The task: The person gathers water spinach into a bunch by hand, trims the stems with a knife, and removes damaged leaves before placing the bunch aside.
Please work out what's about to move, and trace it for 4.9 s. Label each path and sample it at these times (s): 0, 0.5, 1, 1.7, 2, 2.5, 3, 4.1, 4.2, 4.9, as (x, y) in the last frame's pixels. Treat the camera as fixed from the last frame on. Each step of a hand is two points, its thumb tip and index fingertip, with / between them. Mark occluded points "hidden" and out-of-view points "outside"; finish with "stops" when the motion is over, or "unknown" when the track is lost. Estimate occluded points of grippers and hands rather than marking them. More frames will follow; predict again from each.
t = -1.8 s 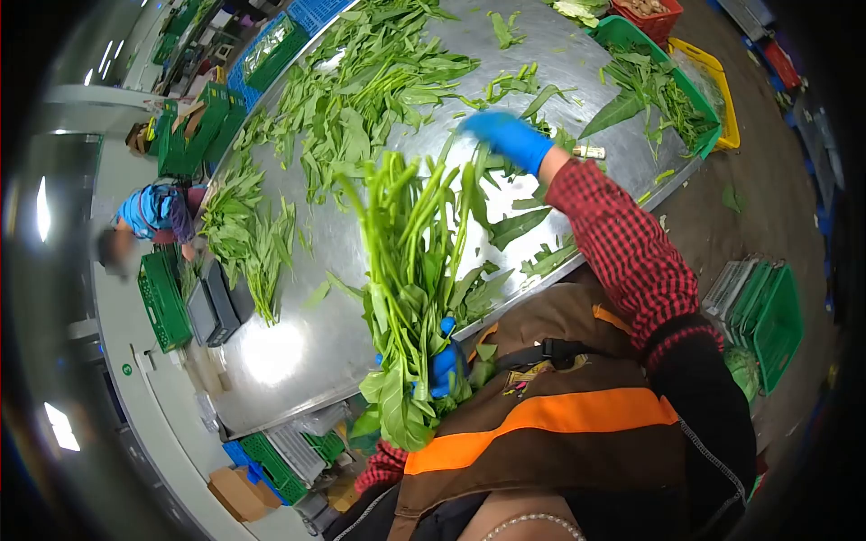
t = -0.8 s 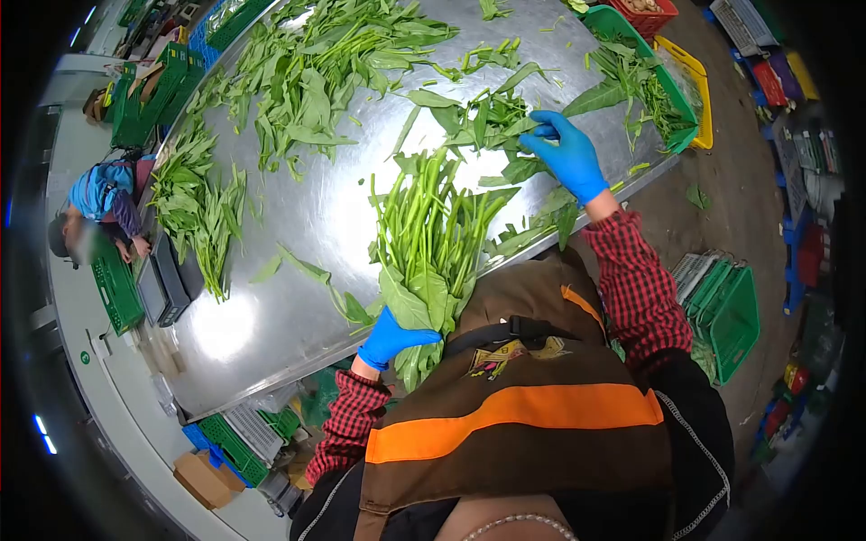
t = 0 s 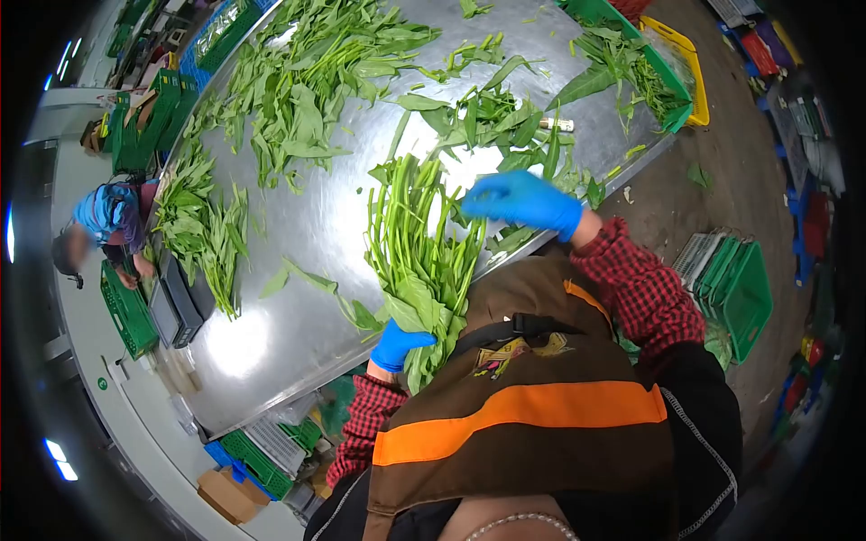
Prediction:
bunch of water spinach: (422, 264) (423, 268) (424, 263) (435, 259) (436, 266) (442, 264) (436, 264) (465, 258) (462, 253) (397, 198)
left hand: (432, 340)/(429, 296) (431, 346)/(428, 301) (426, 343)/(428, 295) (443, 344)/(429, 285) (429, 342)/(426, 294) (433, 339)/(433, 293) (434, 342)/(430, 290) (449, 330)/(437, 282) (442, 321)/(424, 275) (369, 245)/(359, 200)
right hand: (477, 205)/(483, 202) (461, 219)/(472, 218) (446, 211)/(458, 197) (456, 207)/(447, 205) (473, 226)/(462, 216) (519, 153)/(531, 151) (469, 230)/(477, 219) (510, 200)/(502, 181) (508, 198)/(503, 185) (469, 173)/(465, 161)

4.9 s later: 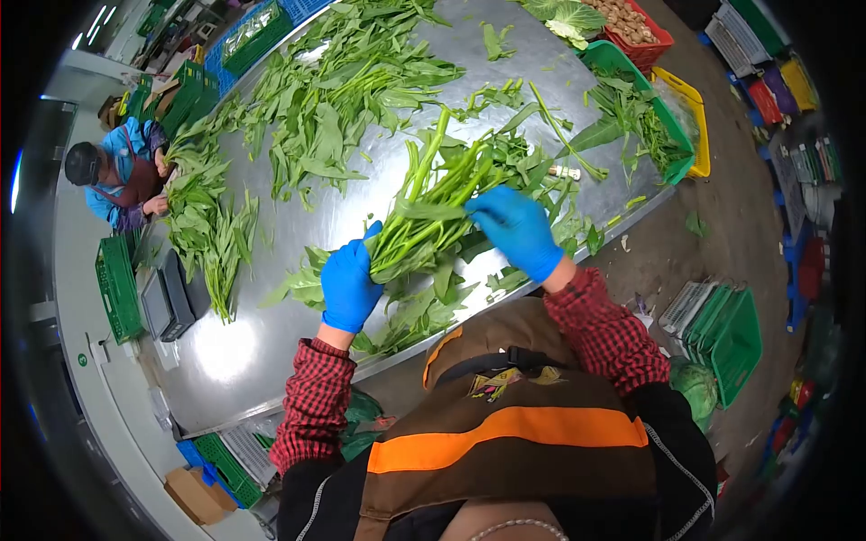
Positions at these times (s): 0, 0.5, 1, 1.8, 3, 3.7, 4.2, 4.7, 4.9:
bunch of water spinach: (413, 227) (395, 255) (396, 263) (400, 236) (395, 255) (371, 262) (392, 265) stops
left hand: (379, 269)/(376, 225) (360, 265)/(375, 234) (361, 265)/(379, 241) (362, 261)/(361, 222) (394, 304)/(389, 262) (363, 308)/(369, 271) (383, 314)/(392, 276) (392, 322)/(389, 275) (392, 319)/(389, 272)
right hand: (483, 212)/(480, 200) (471, 243)/(472, 202) (461, 248)/(464, 238) (477, 190)/(473, 185) (429, 215)/(426, 207) (506, 172)/(512, 148) (432, 209)/(442, 211) (433, 236)/(445, 225) (439, 237)/(454, 231)

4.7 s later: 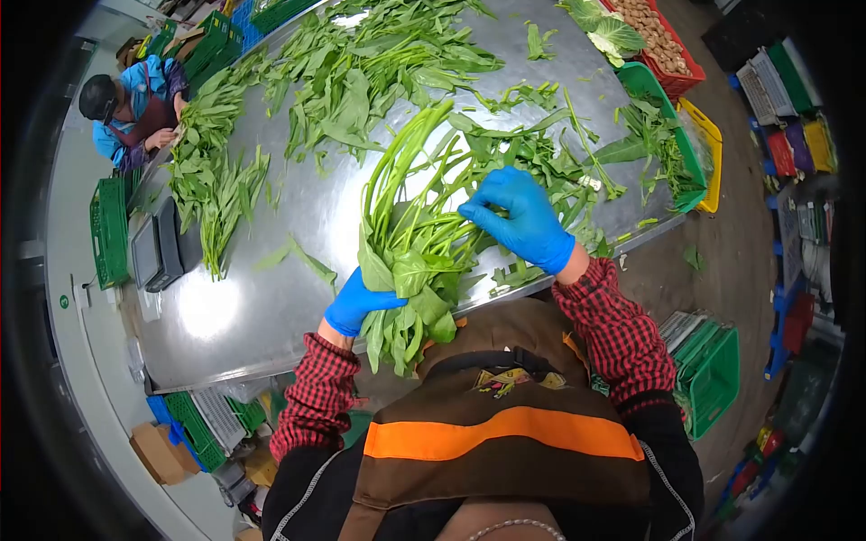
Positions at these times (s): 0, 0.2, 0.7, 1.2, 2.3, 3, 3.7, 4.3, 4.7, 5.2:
bunch of water spinach: (413, 243) (416, 245) (419, 257) (422, 265) (408, 261) (426, 273) (440, 283) (442, 300) (501, 162) (464, 202)
left hand: (403, 301)/(405, 252) (405, 298)/(406, 249) (403, 307)/(411, 256) (401, 309)/(419, 265) (376, 312)/(398, 274) (398, 320)/(422, 276) (403, 338)/(426, 293) (382, 323)/(418, 283) (401, 203)/(393, 146) (466, 254)/(482, 251)
right hand: (466, 219)/(478, 210) (473, 220)/(487, 217) (479, 239)/(477, 229) (477, 239)/(473, 222) (487, 204)/(497, 219) (463, 241)/(461, 228) (542, 133)/(551, 83) (501, 293)/(477, 293) (516, 225)/(505, 218) (502, 251)/(492, 254)

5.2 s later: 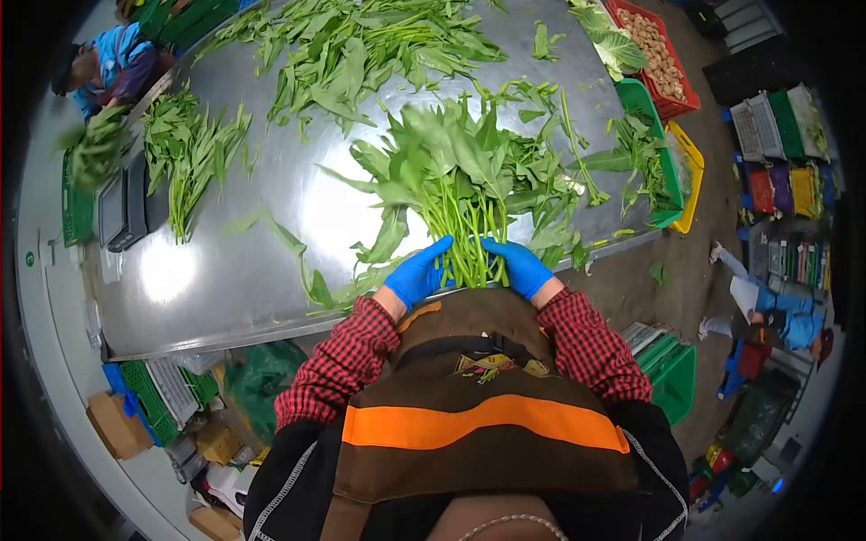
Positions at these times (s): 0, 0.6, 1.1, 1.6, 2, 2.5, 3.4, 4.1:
bunch of water spinach: (451, 187) (449, 190) (440, 186) (320, 124) (450, 148) (330, 127) (442, 177) (448, 176)
left hand: (447, 239)/(462, 238) (433, 242)/(446, 236) (429, 233)/(436, 232) (383, 183)/(380, 178) (461, 196)/(457, 187) (373, 183)/(369, 181) (467, 247)/(456, 226) (444, 203)/(440, 205)
right hand: (483, 241)/(471, 243) (482, 236)/(469, 241) (478, 239)/(467, 234) (524, 174)/(517, 173) (464, 212)/(466, 195) (575, 158)/(573, 159) (450, 232)/(436, 234) (443, 243)/(439, 233)

